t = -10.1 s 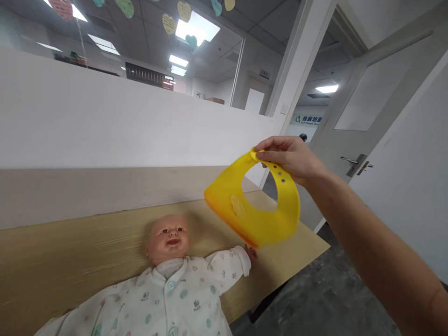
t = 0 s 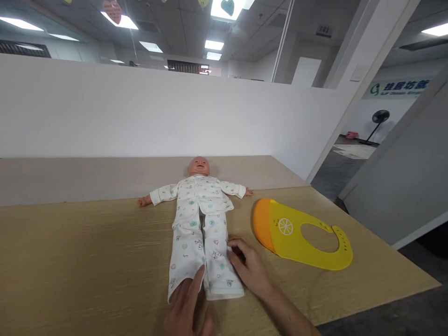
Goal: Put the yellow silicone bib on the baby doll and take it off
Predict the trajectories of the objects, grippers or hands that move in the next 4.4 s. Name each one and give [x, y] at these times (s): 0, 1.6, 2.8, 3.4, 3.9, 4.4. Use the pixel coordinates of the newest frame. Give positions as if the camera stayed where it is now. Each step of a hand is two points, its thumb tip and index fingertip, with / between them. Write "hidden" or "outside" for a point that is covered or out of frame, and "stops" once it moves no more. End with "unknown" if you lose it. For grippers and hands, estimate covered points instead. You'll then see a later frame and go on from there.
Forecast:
left hand: [202, 307]/[204, 270] [163, 280]/[166, 271] [169, 223]/[172, 207] [172, 227]/[176, 225] [170, 224]/[172, 222] [173, 226]/[174, 222]
right hand: [231, 252]/[226, 249] [236, 250]/[229, 248] [236, 210]/[230, 199] [230, 215]/[228, 208] [231, 215]/[231, 208] [242, 248]/[238, 236]

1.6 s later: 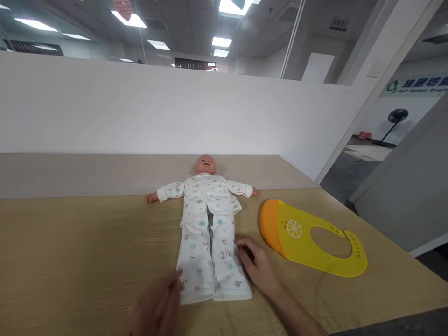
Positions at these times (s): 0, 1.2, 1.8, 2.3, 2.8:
left hand: [170, 278]/[173, 269] [175, 220]/[178, 205] [178, 225]/[182, 223] [176, 222]/[178, 220] [179, 224]/[180, 219]
right hand: [242, 250]/[235, 248] [242, 210]/[236, 198] [236, 215]/[234, 208] [238, 215]/[237, 208] [249, 249]/[244, 237]

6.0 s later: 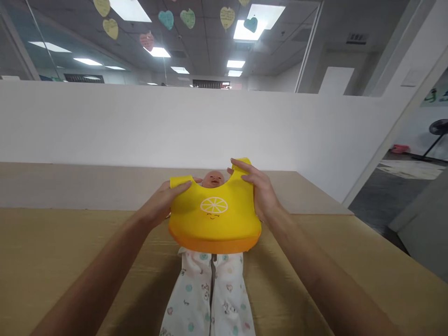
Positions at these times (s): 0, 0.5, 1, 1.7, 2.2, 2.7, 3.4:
baby doll in white pajamas: [212, 259] [212, 259] [212, 259] [212, 259] [216, 251] [216, 254] [218, 266]
left hand: [195, 182]/[200, 181] [204, 183]/[203, 186] [205, 187]/[204, 190] [204, 188]/[204, 191] [202, 187]/[208, 190] stops
right hand: [242, 178]/[233, 162] [220, 187]/[226, 174] [227, 192]/[239, 180] unknown

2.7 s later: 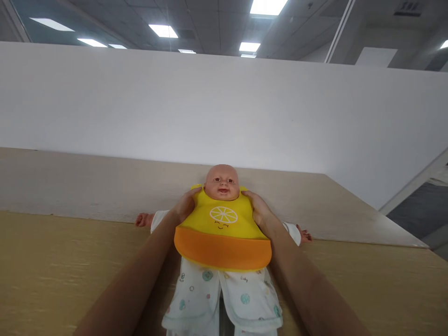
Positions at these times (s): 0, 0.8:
baby doll in white pajamas: [221, 274] [223, 291]
right hand: [240, 195]/[233, 195] [227, 193]/[220, 197]

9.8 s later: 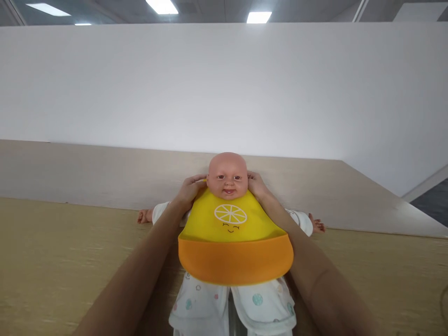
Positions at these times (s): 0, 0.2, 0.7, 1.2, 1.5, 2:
baby doll in white pajamas: [232, 288] [232, 287] [231, 286] [230, 282] [230, 278] [230, 278]
left hand: [212, 185]/[212, 177] [212, 181]/[213, 179] [210, 185]/[214, 182] [209, 188]/[214, 189] [209, 188]/[212, 192] [210, 191]/[208, 183]

